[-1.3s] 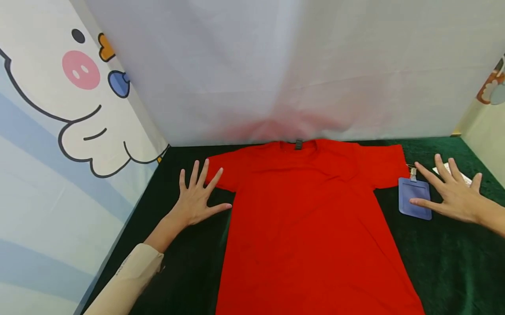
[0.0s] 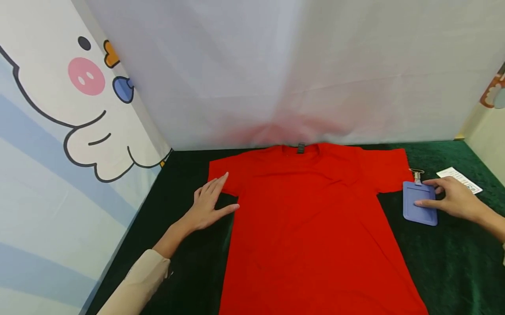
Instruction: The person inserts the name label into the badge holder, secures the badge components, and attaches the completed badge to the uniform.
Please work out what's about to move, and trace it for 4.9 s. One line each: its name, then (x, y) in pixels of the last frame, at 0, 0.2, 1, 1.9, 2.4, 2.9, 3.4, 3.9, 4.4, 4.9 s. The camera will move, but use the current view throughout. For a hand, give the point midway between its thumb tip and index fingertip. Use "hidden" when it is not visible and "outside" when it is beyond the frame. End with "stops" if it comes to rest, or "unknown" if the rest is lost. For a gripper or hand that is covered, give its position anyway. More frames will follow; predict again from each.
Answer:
blue badge holder frame with clear window: (420, 203) (420, 202) (417, 194) (337, 189) (320, 181) (306, 184) (301, 187) (297, 188) (290, 183) (288, 185)
metal badge clip with clear strap: (417, 176) (418, 173) (425, 163) (352, 157) (343, 156) (339, 172) (331, 176) (330, 180) (320, 180) (314, 186)
right hand: (407, 192) (412, 187) (408, 178) (343, 175) (330, 173) (319, 178) (312, 182) (309, 183) (312, 179) (312, 188)

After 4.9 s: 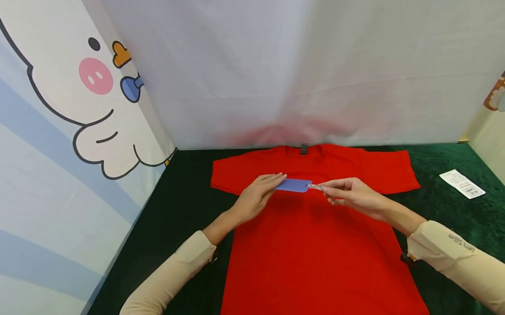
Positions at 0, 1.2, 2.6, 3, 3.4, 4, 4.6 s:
blue badge holder frame with clear window: (291, 185) (302, 180) (307, 181) (306, 180) (309, 178) (306, 182) (302, 176)
metal badge clip with clear strap: (317, 186) (310, 185) (307, 185) (308, 185) (310, 180) (312, 178) (312, 176)
left hand: (276, 182) (298, 182) (300, 180) (299, 177) (298, 176) (299, 182) (296, 178)
right hand: (315, 188) (302, 185) (299, 186) (300, 188) (303, 184) (306, 181) (306, 180)

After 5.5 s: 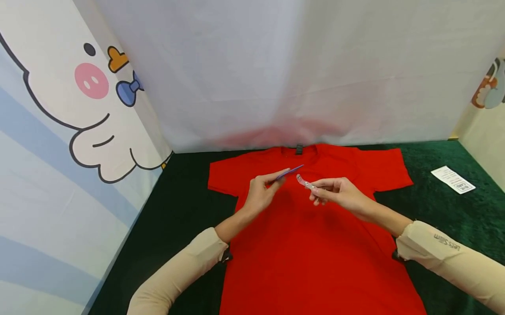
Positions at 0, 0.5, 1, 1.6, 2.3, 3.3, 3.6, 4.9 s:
blue badge holder frame with clear window: (289, 172) (287, 176) (286, 179) (284, 181) (284, 182) (285, 181) (288, 180) (300, 193)
metal badge clip with clear strap: (307, 184) (317, 181) (337, 171) (368, 162) (370, 169) (372, 170) (377, 171) (377, 171)
left hand: (282, 173) (280, 176) (279, 179) (277, 182) (276, 184) (278, 182) (282, 180) (293, 193)
right hand: (304, 188) (317, 186) (334, 175) (362, 164) (364, 170) (361, 172) (346, 178) (309, 188)

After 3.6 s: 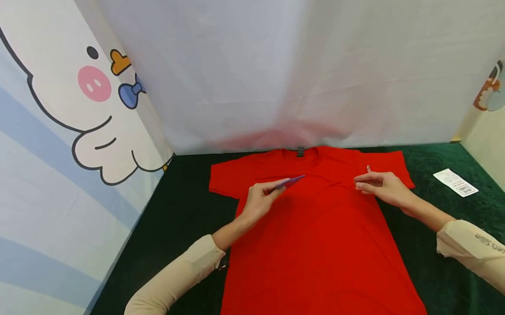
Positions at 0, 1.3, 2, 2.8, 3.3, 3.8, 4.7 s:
blue badge holder frame with clear window: (289, 182) (301, 196) (307, 203) (307, 201) stops
left hand: (283, 182) (294, 195) (281, 188) (286, 194) stops
right hand: (347, 181) (310, 191) (318, 190) stops

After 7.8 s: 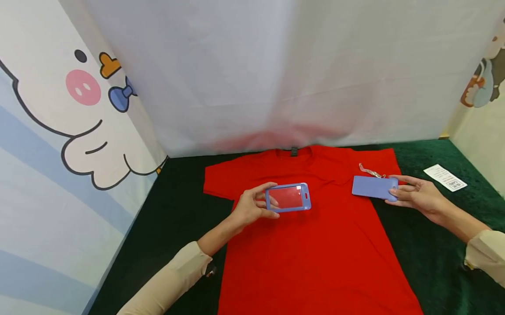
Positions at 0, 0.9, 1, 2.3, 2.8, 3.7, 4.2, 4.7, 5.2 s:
blue badge holder frame with clear window: (288, 198) (289, 199) (289, 199) (291, 199) (291, 200) (291, 199) (292, 199) (296, 200) (298, 200)
white printed name label: (445, 178) (445, 178) (445, 178) hidden hidden (428, 168) (375, 172) (320, 193) (309, 198)

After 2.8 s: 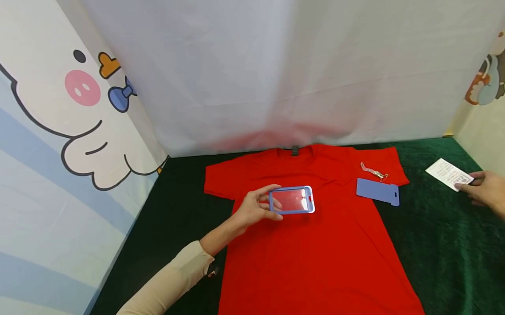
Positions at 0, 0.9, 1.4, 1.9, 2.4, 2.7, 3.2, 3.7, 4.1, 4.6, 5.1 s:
blue badge holder frame with clear window: (292, 200) (292, 199) (293, 199) (297, 200) (299, 200) (302, 199) (303, 199) (303, 199) (304, 199) (302, 200) (299, 201)
white printed name label: hidden (431, 167) (377, 171) (320, 193) (310, 198) (308, 198) (303, 199) (301, 199) (302, 200) (299, 201) (295, 202)
left hand: (277, 197) (277, 197) (278, 197) (281, 197) (284, 197) (285, 196) (286, 196) (288, 196) (289, 197) (287, 197) (283, 198)

